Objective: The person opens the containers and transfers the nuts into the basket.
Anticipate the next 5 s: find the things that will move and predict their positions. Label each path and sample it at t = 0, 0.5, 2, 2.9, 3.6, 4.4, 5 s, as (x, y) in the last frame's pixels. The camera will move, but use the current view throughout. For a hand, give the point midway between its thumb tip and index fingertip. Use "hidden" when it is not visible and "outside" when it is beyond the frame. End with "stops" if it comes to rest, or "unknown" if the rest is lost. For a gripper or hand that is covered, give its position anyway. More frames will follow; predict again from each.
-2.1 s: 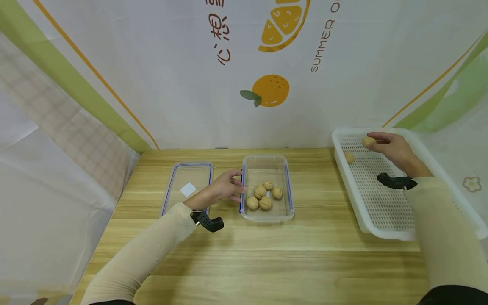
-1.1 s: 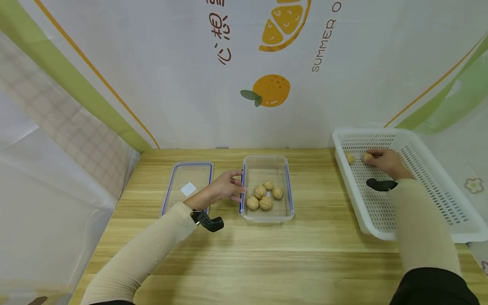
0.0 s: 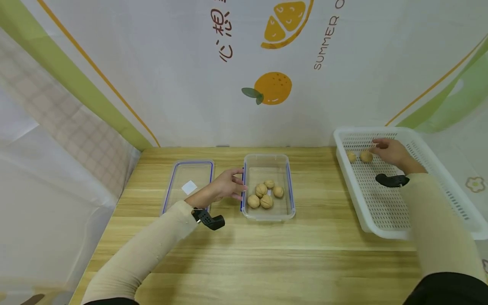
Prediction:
right hand: (369, 144) (368, 138) (328, 141) (288, 154) (265, 165) (260, 183) (262, 186)

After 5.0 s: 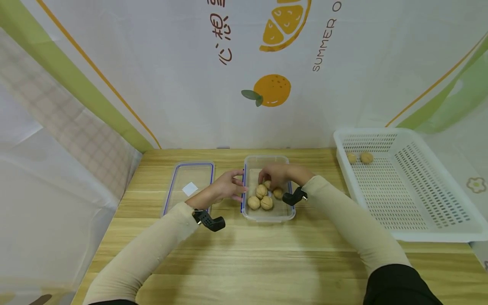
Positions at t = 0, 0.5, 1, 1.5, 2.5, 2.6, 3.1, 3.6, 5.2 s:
walnut: (268, 184) (265, 181) (263, 172) (263, 167) (272, 155) (276, 154) (306, 142) (336, 135) hidden
right hand: (262, 187) (261, 183) (257, 173) (256, 167) (265, 155) (269, 153) (299, 141) (331, 132) unknown

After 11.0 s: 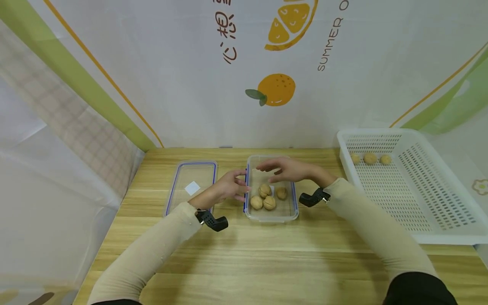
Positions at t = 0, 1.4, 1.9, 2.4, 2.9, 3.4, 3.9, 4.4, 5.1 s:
walnut: (265, 191) (264, 191) (262, 188) (264, 181) (265, 176) (274, 167) (297, 155) (323, 146) (357, 147)
right hand: (259, 175) (258, 191) (257, 188) (258, 180) (259, 174) (269, 165) (292, 153) (319, 143) (353, 145)

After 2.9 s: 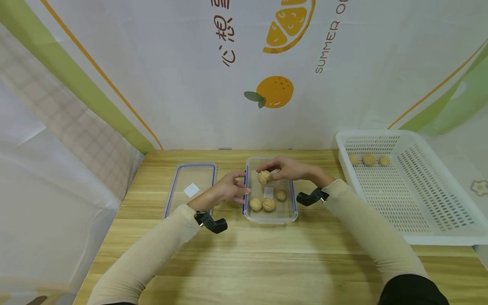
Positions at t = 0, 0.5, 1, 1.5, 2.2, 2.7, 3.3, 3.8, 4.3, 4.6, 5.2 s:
walnut: (264, 177) (273, 168) (296, 157) (322, 148) (355, 148) (366, 155) (362, 167) (361, 173) stops
right hand: (258, 176) (268, 167) (291, 154) (317, 145) (352, 146) (363, 153) (359, 166) (355, 173) (353, 175) (352, 175) (354, 170)

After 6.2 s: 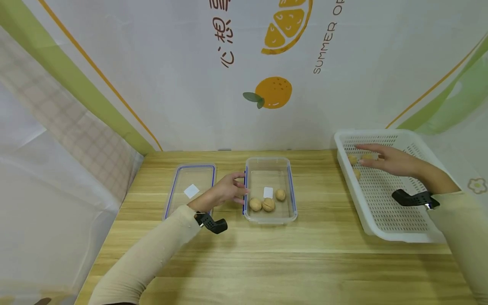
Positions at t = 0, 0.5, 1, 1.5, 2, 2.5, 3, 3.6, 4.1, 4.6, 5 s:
right hand: (354, 155) (337, 159) (314, 162) (292, 168) (274, 171) (259, 181) (252, 194) (252, 205) stops

